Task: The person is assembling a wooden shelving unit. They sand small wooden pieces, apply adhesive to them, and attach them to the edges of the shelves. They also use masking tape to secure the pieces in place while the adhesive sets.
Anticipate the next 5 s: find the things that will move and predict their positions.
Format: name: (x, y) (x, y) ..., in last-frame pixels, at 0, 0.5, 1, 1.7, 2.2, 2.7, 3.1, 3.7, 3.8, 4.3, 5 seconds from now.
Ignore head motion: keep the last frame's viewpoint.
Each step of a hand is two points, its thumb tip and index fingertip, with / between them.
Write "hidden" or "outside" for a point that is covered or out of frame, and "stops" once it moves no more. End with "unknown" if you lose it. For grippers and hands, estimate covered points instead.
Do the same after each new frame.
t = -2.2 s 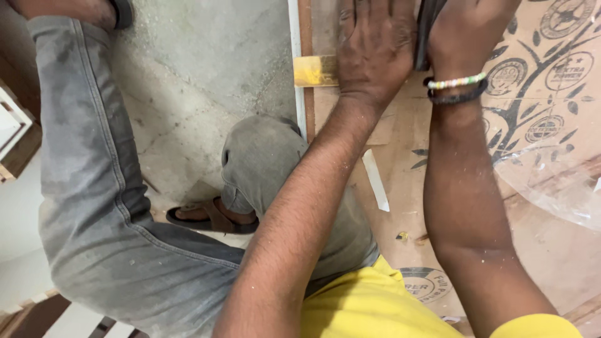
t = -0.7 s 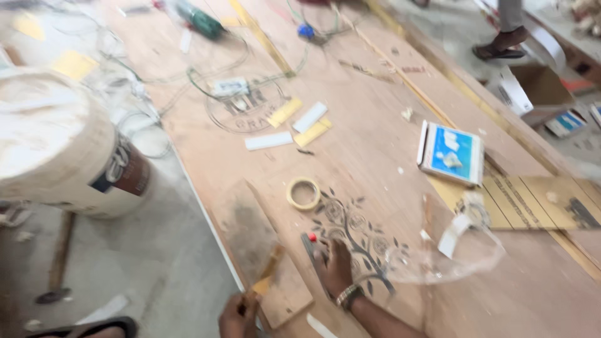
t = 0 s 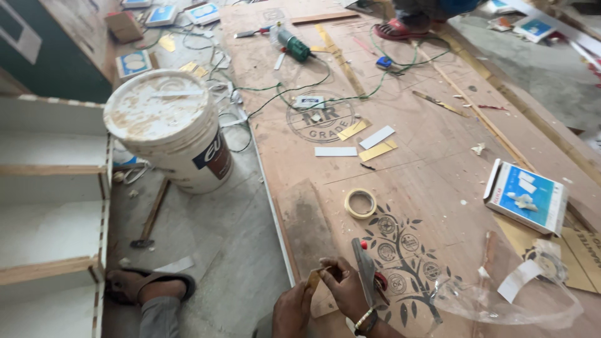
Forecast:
small gold laminate strip: (312, 285) (309, 277) (307, 277) (309, 276) (310, 278) (310, 282) (314, 281) (317, 280) (317, 279) (321, 278) (320, 272)
left hand: (311, 288)/(310, 284) (309, 286)/(306, 290) (309, 285)/(306, 289) (308, 286)/(304, 286) (308, 287)/(305, 287) (309, 284)/(306, 283) (311, 283)/(309, 284) (313, 282)/(309, 280) (313, 282)/(310, 278) (317, 281)/(314, 277) (332, 262)/(337, 259)
right hand: (321, 272)/(321, 264) (314, 265)/(316, 260) (313, 270)/(313, 263) (314, 263)/(317, 260) (316, 262)/(320, 261) (318, 266)/(319, 264) (323, 267)/(323, 265) (326, 268)/(326, 267) (327, 268)/(326, 267) (333, 270)/(332, 270) (372, 269)/(373, 269)

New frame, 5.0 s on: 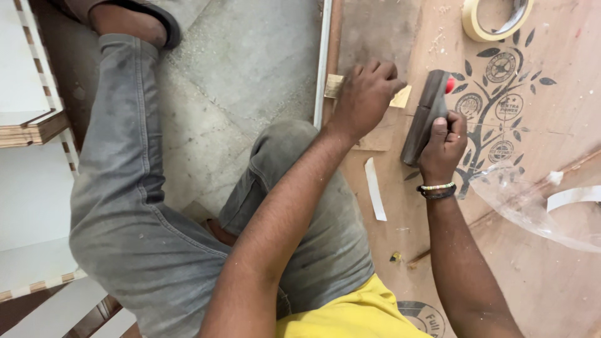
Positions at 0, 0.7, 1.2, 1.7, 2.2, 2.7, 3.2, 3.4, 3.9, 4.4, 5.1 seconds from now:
hand plane with red knob: (427, 116) (415, 109) (412, 112) (419, 84) (410, 116) (415, 107) (423, 79) (420, 83) (416, 95) (417, 91) (419, 91)
left hand: (392, 86)/(402, 83) (395, 87)/(402, 82) (397, 53)/(380, 31) (406, 61)/(396, 37) (402, 57)/(404, 19) (402, 64)/(412, 26) (407, 63)/(415, 25) (411, 60)/(414, 22) (405, 65)/(410, 27) (407, 62)/(412, 25) (416, 59)/(409, 42)
right hand: (439, 117)/(438, 117) (432, 105)/(424, 110) (433, 99)/(427, 114) (443, 73)/(434, 91) (434, 102)/(424, 118) (436, 91)/(427, 101) (444, 60)/(436, 77) (444, 68)/(434, 84) (439, 79)/(432, 97) (439, 78)/(431, 94) (444, 74)/(434, 92)

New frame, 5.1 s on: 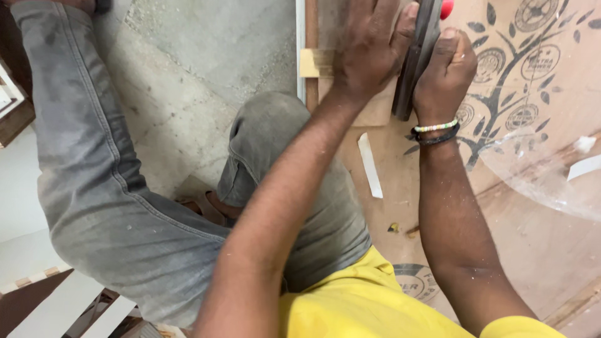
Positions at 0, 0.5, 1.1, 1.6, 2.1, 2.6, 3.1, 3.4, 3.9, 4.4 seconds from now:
hand plane with red knob: (420, 54) (416, 57) (417, 59) (416, 40) (420, 37) (421, 26) (417, 31) (415, 61) (420, 45) (415, 63)
left hand: (412, 18)/outside (392, 72)/(399, 50) (395, 71)/(401, 45) (386, 68)/(400, 47) (388, 65)/(400, 47) (392, 63)/(401, 45) (387, 67)/(399, 47) (389, 67)/(398, 48) (392, 68)/(401, 47) (388, 64)/(392, 43)
right hand: (450, 33)/(438, 54) (447, 37)/(437, 60) (446, 38)/(436, 60) (453, 10)/(445, 30) (459, 5)/(450, 28) outside/(459, 9) outside/(452, 18) (441, 51)/(435, 66) (449, 27)/(439, 42) (444, 40)/(436, 62)

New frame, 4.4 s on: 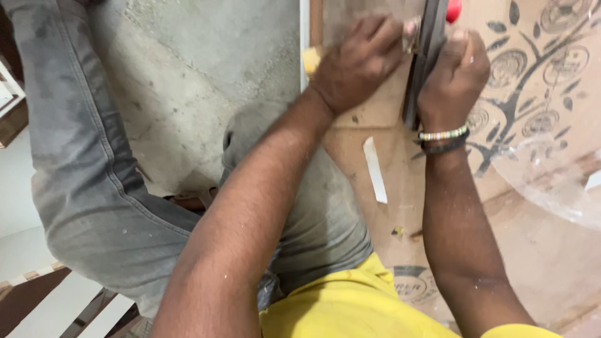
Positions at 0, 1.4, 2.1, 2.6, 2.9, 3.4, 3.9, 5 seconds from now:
small gold laminate strip: (359, 52) (398, 59) (358, 76) (358, 75) (356, 72) stops
hand plane with red knob: (427, 58) (431, 52) (420, 90) (420, 83) (430, 55) (425, 63) (417, 93) (439, 18)
left hand: (398, 60)/(402, 37) (399, 57)/(385, 39) (406, 14)/outside (410, 5)/outside (419, 17)/outside (413, 20)/outside (419, 9)/outside (418, 16)/outside
right hand: (461, 34)/(451, 57) (465, 27)/(455, 43) (452, 64)/(440, 80) (447, 58)/(435, 75) (460, 27)/(443, 43) (460, 29)/(447, 45) (444, 71)/(432, 83) outside

